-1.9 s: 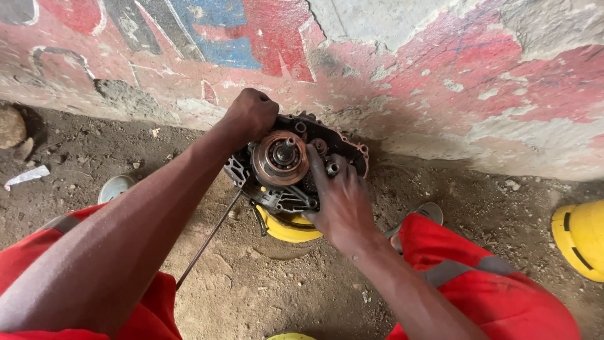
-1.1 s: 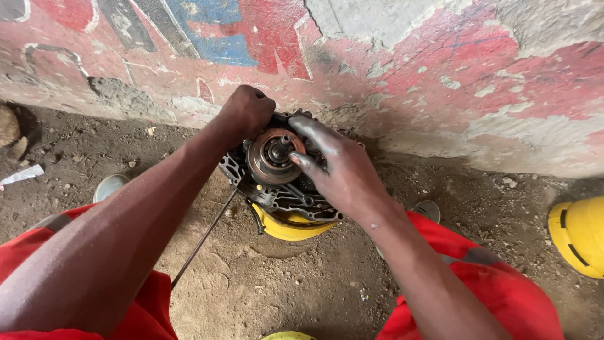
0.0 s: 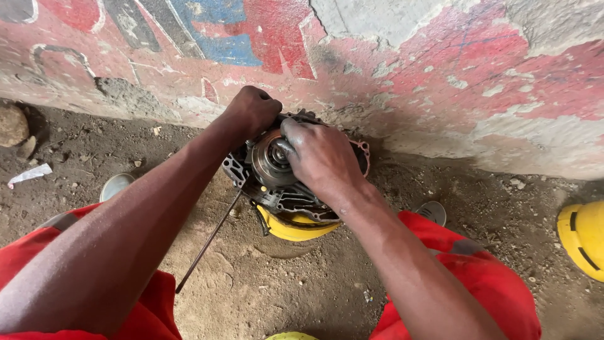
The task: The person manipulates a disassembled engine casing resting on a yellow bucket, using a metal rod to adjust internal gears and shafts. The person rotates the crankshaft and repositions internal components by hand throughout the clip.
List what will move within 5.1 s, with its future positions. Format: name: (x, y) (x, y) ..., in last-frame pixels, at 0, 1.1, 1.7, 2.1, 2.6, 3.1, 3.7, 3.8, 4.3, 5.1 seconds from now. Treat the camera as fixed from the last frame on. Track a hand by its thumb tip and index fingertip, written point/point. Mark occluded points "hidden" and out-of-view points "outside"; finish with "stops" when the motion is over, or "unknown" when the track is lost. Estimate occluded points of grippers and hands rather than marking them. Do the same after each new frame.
dark metal engine casing with crankshaft and gears: (295, 165) (296, 164) (295, 164) (296, 165) (294, 164) (295, 164) (296, 164) (298, 164) (298, 165) (298, 131)
left hand: (276, 109)/(276, 114) (275, 108)/(274, 114) (276, 106)/(275, 113) (273, 105)/(274, 111) (276, 106)/(276, 112) (274, 106)/(274, 110) (250, 120)/(235, 153) (256, 128)/(255, 156) (253, 139)/(250, 150) (278, 100)/(271, 95)
right hand: (289, 147)/(286, 139) (291, 149)/(289, 137) (289, 151)/(288, 141) (282, 147)/(285, 141) (286, 146)/(288, 137) (282, 143)/(282, 136) (364, 162)/(377, 165) (356, 161)/(365, 172) (358, 149)/(357, 159) (348, 131)/(343, 142)

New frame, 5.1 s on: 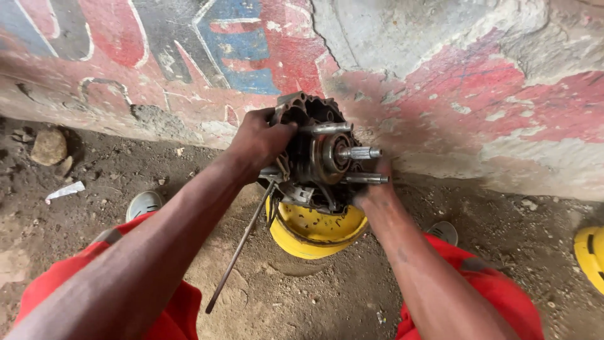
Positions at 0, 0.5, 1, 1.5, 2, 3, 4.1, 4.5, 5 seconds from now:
dark metal engine casing with crankshaft and gears: (316, 156) (307, 158) (303, 170) (301, 175) stops
left hand: (301, 130)/(293, 125) (292, 130)/(275, 117) (312, 133)/(296, 128) (326, 143)/(301, 145) (319, 138)/(298, 146) (315, 133)/(294, 145) (316, 155)/(282, 135) (301, 157)/(276, 123) (303, 149)/(274, 131)
right hand: (361, 156)/(356, 166) (356, 152)/(350, 163) (353, 165)/(348, 159) (360, 160)/(355, 151) (358, 163)/(353, 159) (350, 164)/(349, 157) (318, 223)/(321, 217) (292, 237)/(287, 237) (291, 240)/(292, 249)

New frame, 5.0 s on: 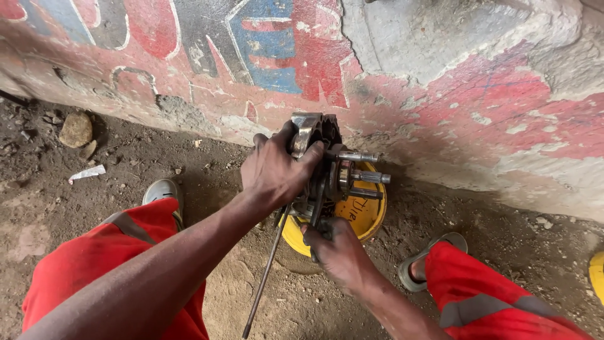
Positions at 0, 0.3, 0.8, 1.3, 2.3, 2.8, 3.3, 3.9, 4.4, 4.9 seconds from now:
left hand: (322, 143)/(293, 125) (321, 151)/(297, 126) (316, 169)/(296, 126) (319, 165)/(295, 126) (321, 134)/(297, 129) (323, 132)/(298, 130) (309, 127)/(306, 148) (311, 126)/(302, 136) (319, 125)/(294, 130) (315, 127)/(287, 129)
right hand: (302, 231)/(302, 241) (301, 231)/(299, 238) (309, 227)/(302, 242) (307, 226)/(305, 243) (307, 225)/(314, 249) (310, 228)/(318, 252) (309, 222)/(314, 249) (310, 227)/(314, 246) (305, 223)/(304, 246) (300, 225)/(306, 250)

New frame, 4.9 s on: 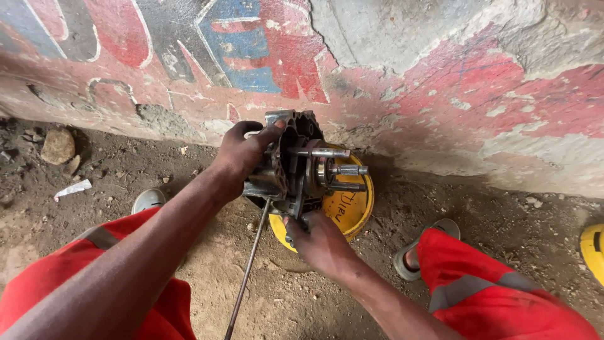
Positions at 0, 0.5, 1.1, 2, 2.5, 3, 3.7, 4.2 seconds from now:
right hand: (284, 223)/(292, 247) (290, 221)/(293, 246) (299, 239)/(311, 245) (292, 245)/(296, 234) (281, 203)/(281, 217) (280, 206)/(283, 216) (306, 228)/(309, 223) (327, 232)/(317, 223)

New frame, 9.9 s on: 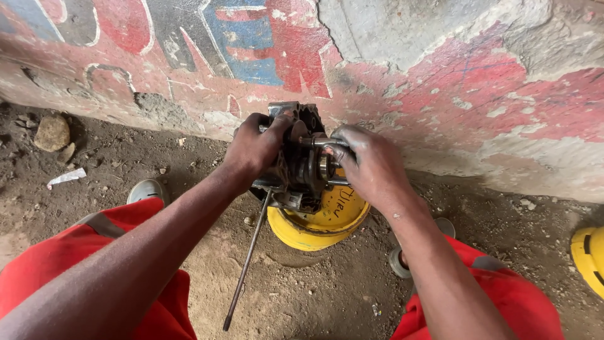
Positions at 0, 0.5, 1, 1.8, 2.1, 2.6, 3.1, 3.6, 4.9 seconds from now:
right hand: (337, 145)/(336, 152) (338, 142)/(342, 149) (346, 154)/(345, 157) (338, 142)/(342, 158) (345, 137)/(355, 166) (343, 137)/(352, 168) (343, 142)/(343, 149) (345, 136)/(351, 173) (343, 141)/(343, 152)

